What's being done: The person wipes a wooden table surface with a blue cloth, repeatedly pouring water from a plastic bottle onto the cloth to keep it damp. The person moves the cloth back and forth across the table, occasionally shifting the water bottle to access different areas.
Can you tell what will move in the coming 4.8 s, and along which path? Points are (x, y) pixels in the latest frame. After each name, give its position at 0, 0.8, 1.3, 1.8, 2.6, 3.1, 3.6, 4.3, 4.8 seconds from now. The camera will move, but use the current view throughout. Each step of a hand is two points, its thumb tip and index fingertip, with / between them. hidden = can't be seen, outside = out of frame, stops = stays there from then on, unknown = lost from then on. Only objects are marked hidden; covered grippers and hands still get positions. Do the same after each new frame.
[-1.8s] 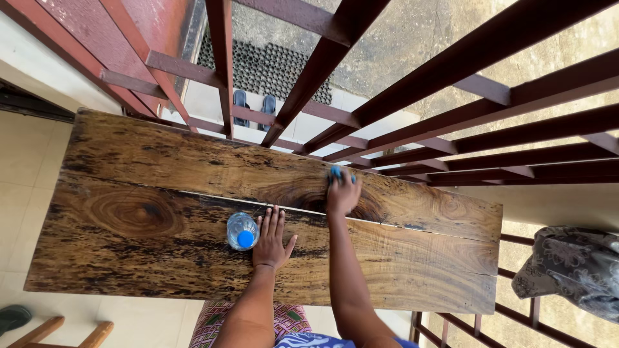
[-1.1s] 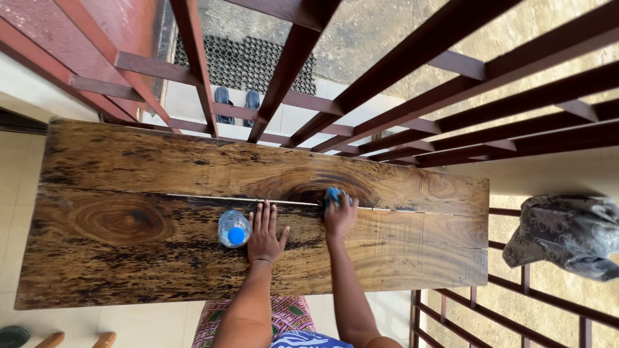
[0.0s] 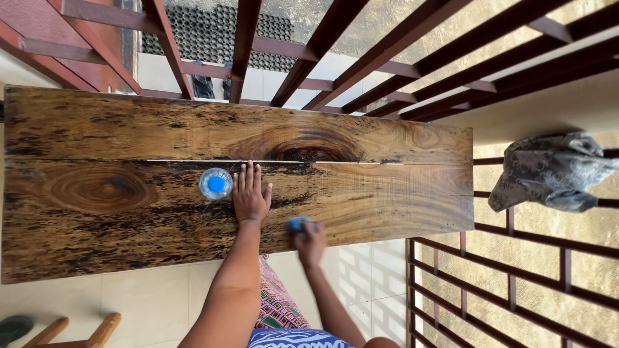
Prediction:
blue and white striped sponge cloth: (300, 224) (330, 227) (294, 247) (275, 230) (285, 238) (252, 237) (283, 204) (282, 195) (315, 172)
left hand: (270, 182)/(256, 162) (262, 208)/(252, 189) (197, 222)/(162, 218) (188, 215)/(157, 215) (184, 214)/(154, 213) (184, 216)/(154, 215) (184, 214)/(154, 213) stops
right hand: (301, 233)/(303, 221) (332, 233)/(338, 224) (291, 253)/(297, 245) (277, 240)/(283, 227) (287, 243)/(288, 231) (257, 245)/(256, 236) (287, 213)/(287, 205) (287, 202)/(288, 196) (312, 177)/(317, 177)

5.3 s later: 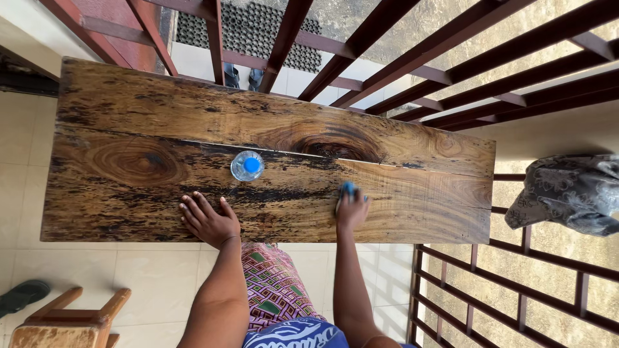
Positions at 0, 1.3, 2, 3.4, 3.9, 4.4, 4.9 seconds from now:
blue and white striped sponge cloth: (347, 191) (305, 227) (330, 290) (226, 239) (189, 222) (247, 240) (286, 257)
left hand: (219, 198)/(193, 191) (218, 202)/(191, 195) (275, 257)/(270, 247) (228, 205)/(240, 202) (194, 216)/(188, 207) (259, 207)/(229, 192) (225, 164)/(246, 193)
right hand: (346, 192)/(352, 194) (304, 214)/(302, 210) (347, 271)/(324, 273) (224, 234)/(231, 213) (200, 224)/(236, 203) (248, 233)/(242, 209) (301, 244)/(281, 232)

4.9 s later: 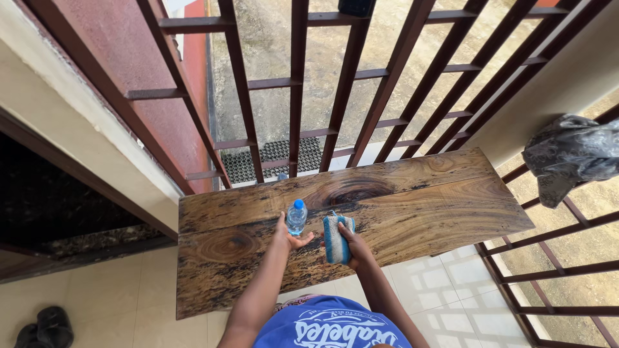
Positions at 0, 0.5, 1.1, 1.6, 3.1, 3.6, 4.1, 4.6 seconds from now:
clear plastic water bottle with blue cap: (296, 218) (297, 226) (261, 213) (251, 215) (266, 204) (261, 202) (258, 219) (236, 232)
blue and white striped sponge cloth: (338, 239) (337, 239) (316, 239) (310, 248) (312, 250) (310, 246) (305, 235) (319, 256)
left hand: (281, 211)/(300, 229) (290, 210)/(304, 217) (273, 205)/(268, 208) (270, 211)/(250, 210) (293, 207)/(257, 196) (284, 201)/(259, 196) (250, 207)/(262, 210) (220, 232)/(243, 224)
right hand: (342, 224)/(329, 227) (349, 224)/(329, 228) (325, 221)/(308, 227) (317, 229)/(299, 234) (317, 230)/(303, 233) (316, 226)/(300, 229) (307, 223)/(292, 228) (317, 246)/(311, 250)

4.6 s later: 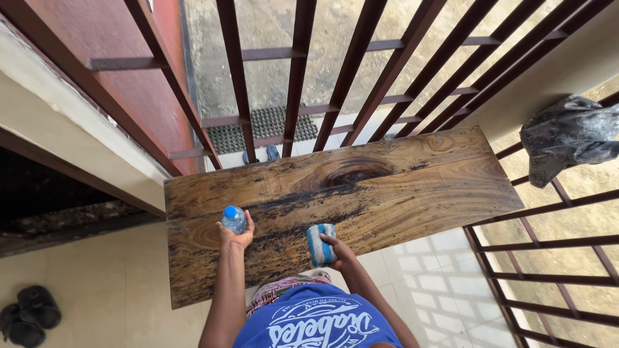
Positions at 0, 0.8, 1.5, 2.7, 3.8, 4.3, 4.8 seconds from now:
blue and white striped sponge cloth: (322, 244) (324, 212) (298, 199) (305, 171) (324, 155) (290, 182) (274, 174)
left hand: (215, 220)/(239, 210) (269, 224)/(269, 226) (275, 225)/(266, 210) stops
right hand: (320, 234)/(313, 237) (313, 218)/(325, 203) (290, 211)/(290, 197) (305, 179)/(305, 165) (322, 158)/(325, 151) (295, 193)/(288, 181) (278, 181)/(271, 171)

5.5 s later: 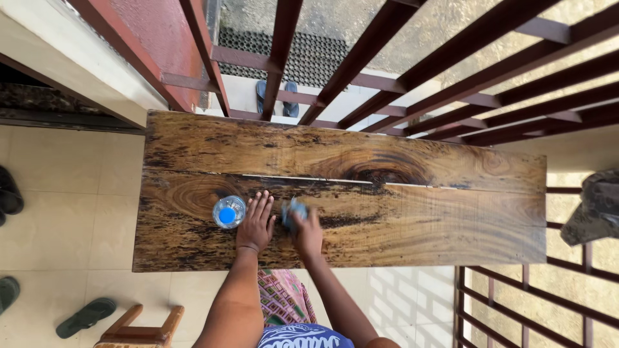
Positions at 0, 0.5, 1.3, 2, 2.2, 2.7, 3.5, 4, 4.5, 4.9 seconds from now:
blue and white striped sponge cloth: (293, 214) (323, 197) (287, 256) (296, 263) (343, 255) (296, 261) (327, 208) (276, 176) (274, 146) (325, 134)
left hand: (275, 215)/(271, 195) (275, 218)/(271, 198) (274, 221)/(271, 202) (261, 230)/(259, 222) (233, 247)/(230, 241) (220, 223)/(189, 212) (222, 219)/(191, 207) (225, 217)/(194, 203) (223, 215)/(193, 199) (224, 213)/(193, 197)
right hand: (296, 229)/(292, 211) (317, 208)/(322, 195) (287, 273)/(283, 256) (298, 280)/(295, 262) (340, 259)/(342, 249) (299, 274)/(294, 258) (323, 223)/(328, 203) (281, 191)/(275, 172) (276, 156)/(273, 140) (317, 148)/(327, 131)

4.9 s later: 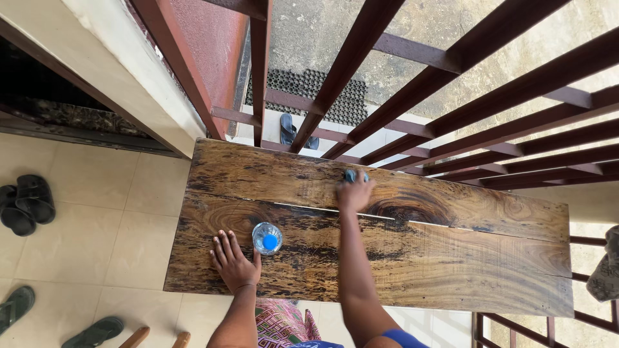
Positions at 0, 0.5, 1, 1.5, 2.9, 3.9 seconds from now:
blue and white striped sponge cloth: (355, 177) (324, 195) (295, 209) (311, 215) (288, 290) outside
left hand: (255, 247)/(228, 230) (254, 247)/(228, 231) (254, 250)/(227, 233) (252, 252)/(225, 236) (249, 258)/(221, 245) (255, 291)/(228, 274)
right hand: (347, 189)/(357, 173) (332, 202)/(326, 186) (296, 220)/(293, 202) (314, 228)/(313, 210) (290, 311)/(287, 291) outside/(325, 343)

